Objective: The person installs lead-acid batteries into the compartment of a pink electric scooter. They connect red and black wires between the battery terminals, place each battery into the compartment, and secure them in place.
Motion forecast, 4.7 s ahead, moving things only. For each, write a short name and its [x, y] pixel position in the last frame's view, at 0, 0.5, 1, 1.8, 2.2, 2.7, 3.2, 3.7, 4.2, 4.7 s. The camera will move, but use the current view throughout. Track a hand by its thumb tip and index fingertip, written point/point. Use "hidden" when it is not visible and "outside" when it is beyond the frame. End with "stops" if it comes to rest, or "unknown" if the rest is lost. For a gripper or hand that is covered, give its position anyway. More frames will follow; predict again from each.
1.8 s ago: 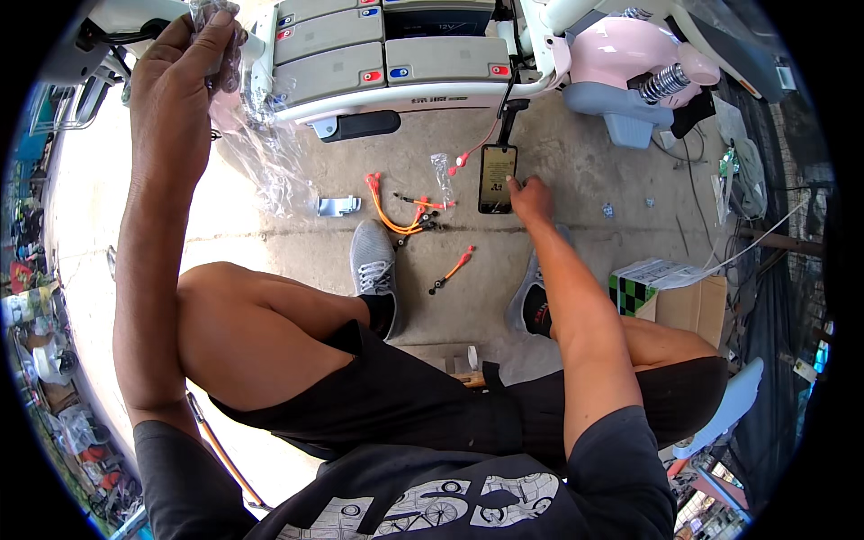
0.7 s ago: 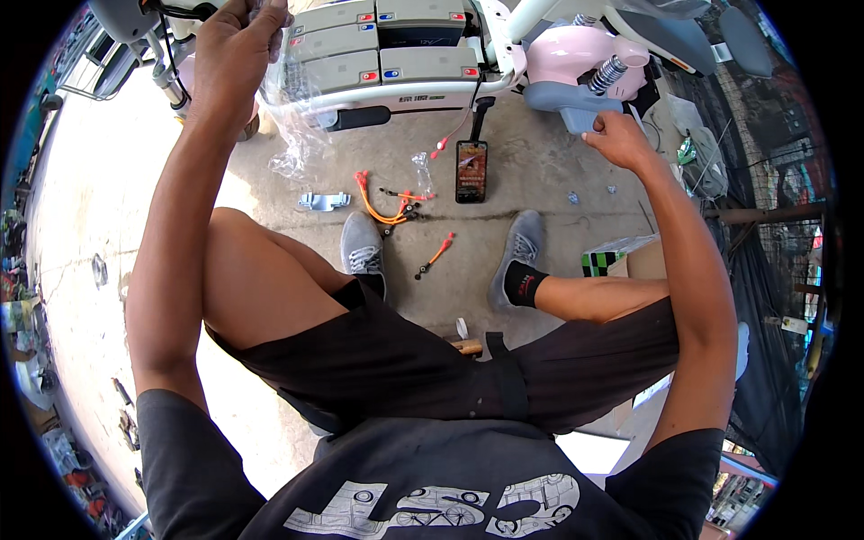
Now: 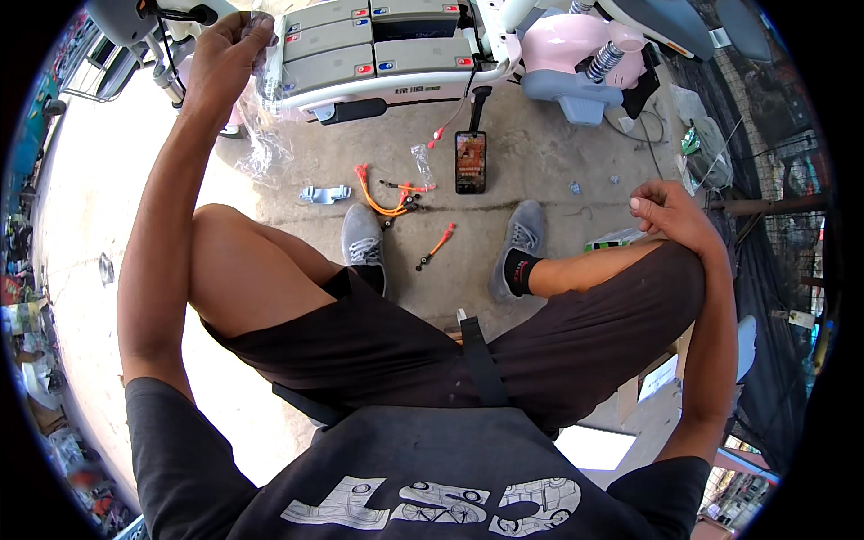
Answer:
clear plastic bag: [263, 115] [241, 119] hidden hidden hidden hidden hidden [301, 236] [251, 137] [251, 137]
left hand: [267, 18]/[268, 22] [254, 82]/[254, 84] [261, 227]/[252, 230] [261, 266]/[256, 268] [264, 268]/[259, 269] [267, 269]/[262, 270] [271, 271]/[266, 271] [273, 272]/[268, 271] [278, 270]/[273, 268] [280, 266]/[275, 264]

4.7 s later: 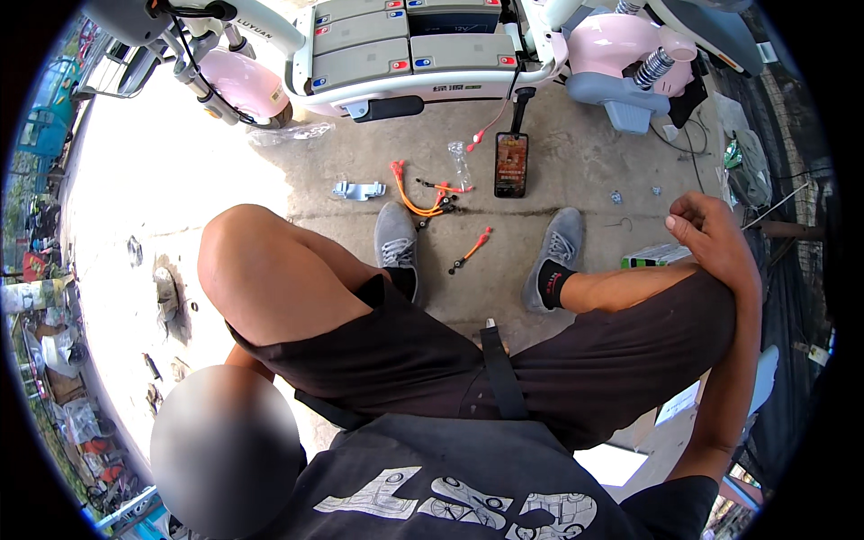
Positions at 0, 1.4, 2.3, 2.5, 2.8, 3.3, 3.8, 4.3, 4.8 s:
long orange battery cable: [410, 207] [427, 213] [403, 190] [419, 195] [377, 160] [346, 115] [352, 108] [387, 62] [502, 34]
left hand: [310, 260]/[305, 256] [417, 213]/[423, 207] [422, 209]/[422, 204] [413, 199]/[413, 196] [375, 164]/[375, 164] [334, 119]/[342, 118] [342, 109]/[348, 108] [380, 59]/[386, 60] [493, 25]/[495, 27]
right hand: [670, 223]/[675, 218] [653, 234]/[662, 232] [650, 248]/[658, 243] [616, 211]/[630, 203] [541, 183]/[555, 172] [517, 179]/[532, 173] [532, 153]/[547, 156] [568, 109]/[577, 97] [527, 89]/[527, 73]

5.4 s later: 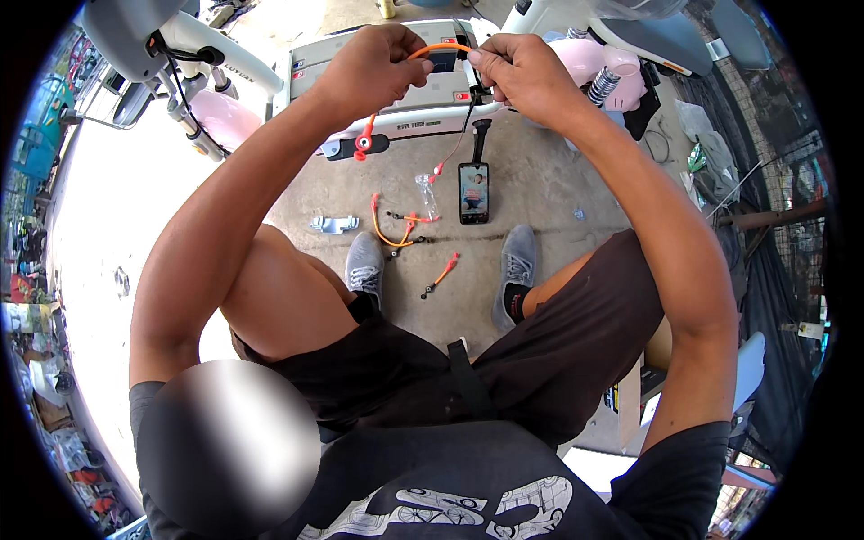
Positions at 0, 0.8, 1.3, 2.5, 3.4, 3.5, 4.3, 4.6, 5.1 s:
long orange battery cable: [420, 53] [346, 34] [337, 42] stops
left hand: [427, 63]/[424, 62] [309, 57]/[308, 56] [296, 68]/[298, 62] stops
right hand: [469, 57]/[482, 73] [398, 33]/[399, 38] [384, 41]/[382, 43] [382, 49]/[388, 49] [381, 35]/[384, 37] stops

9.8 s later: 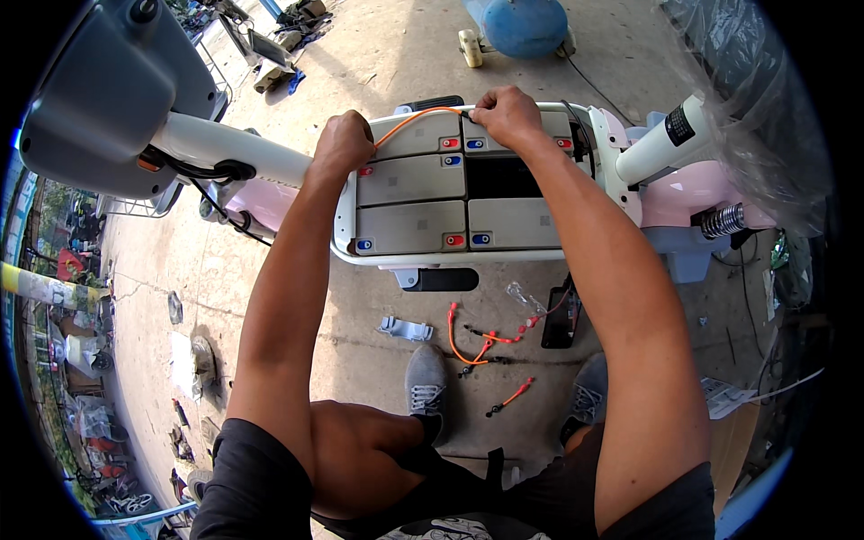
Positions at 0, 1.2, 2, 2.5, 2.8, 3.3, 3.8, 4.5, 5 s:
long orange battery cable: [410, 117] [419, 117] [417, 117] [407, 110] [384, 128] stops
grey lead-acid battery: [491, 140] [491, 140] [491, 140] [504, 131] [497, 133] [510, 143] [516, 144] [532, 128] [485, 159]
left hand: [366, 149]/[365, 143] [405, 129]/[396, 107] [406, 121]/[403, 118] [399, 125]/[401, 105] [487, 159]/[487, 111] [492, 165]/[499, 131] [495, 167]/[500, 136] [506, 155]/[510, 104] [453, 180]/[474, 105]
right hand: [471, 115]/[480, 114] [471, 116]/[481, 115] [489, 117]/[501, 112] [518, 159]/[506, 111] [526, 150]/[507, 112] [537, 159]/[518, 128] [546, 162]/[530, 134] [569, 138]/[550, 109] [521, 180]/[511, 112]

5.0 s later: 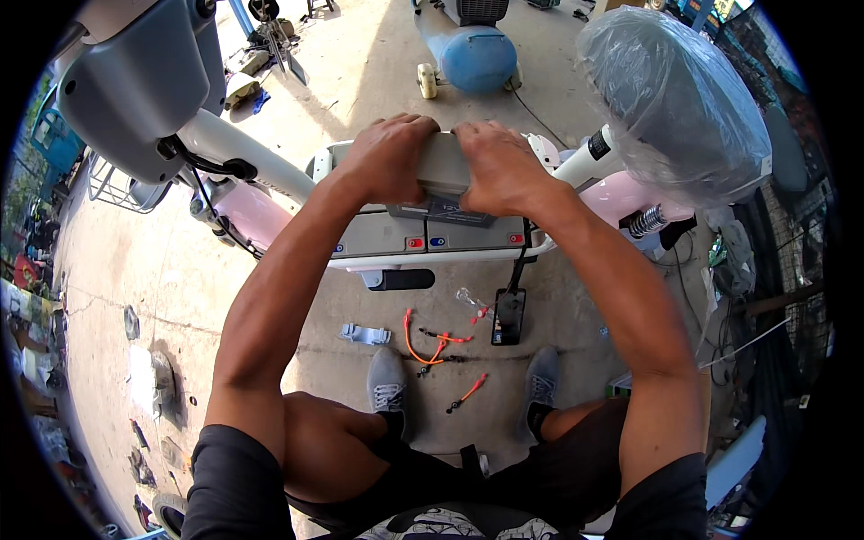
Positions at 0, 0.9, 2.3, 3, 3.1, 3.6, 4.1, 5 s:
grey lead-acid battery: [445, 167] [457, 209] [454, 209] [454, 216] [453, 215] [440, 210] [465, 198] [461, 214]
left hand: [415, 188]/[434, 129] [406, 149]/[454, 118] [412, 151]/[456, 118] [409, 153]/[454, 119] [410, 152]/[453, 117] [404, 154]/[403, 138] [455, 234]/[434, 158] [431, 221]/[425, 138]
right hand: [469, 189]/[462, 135] [524, 327]/[537, 323] [529, 308]/[547, 311] [446, 179]/[476, 181] [442, 178]/[472, 184] [429, 213]/[440, 211] [426, 199]/[437, 218] [447, 197]/[458, 209]

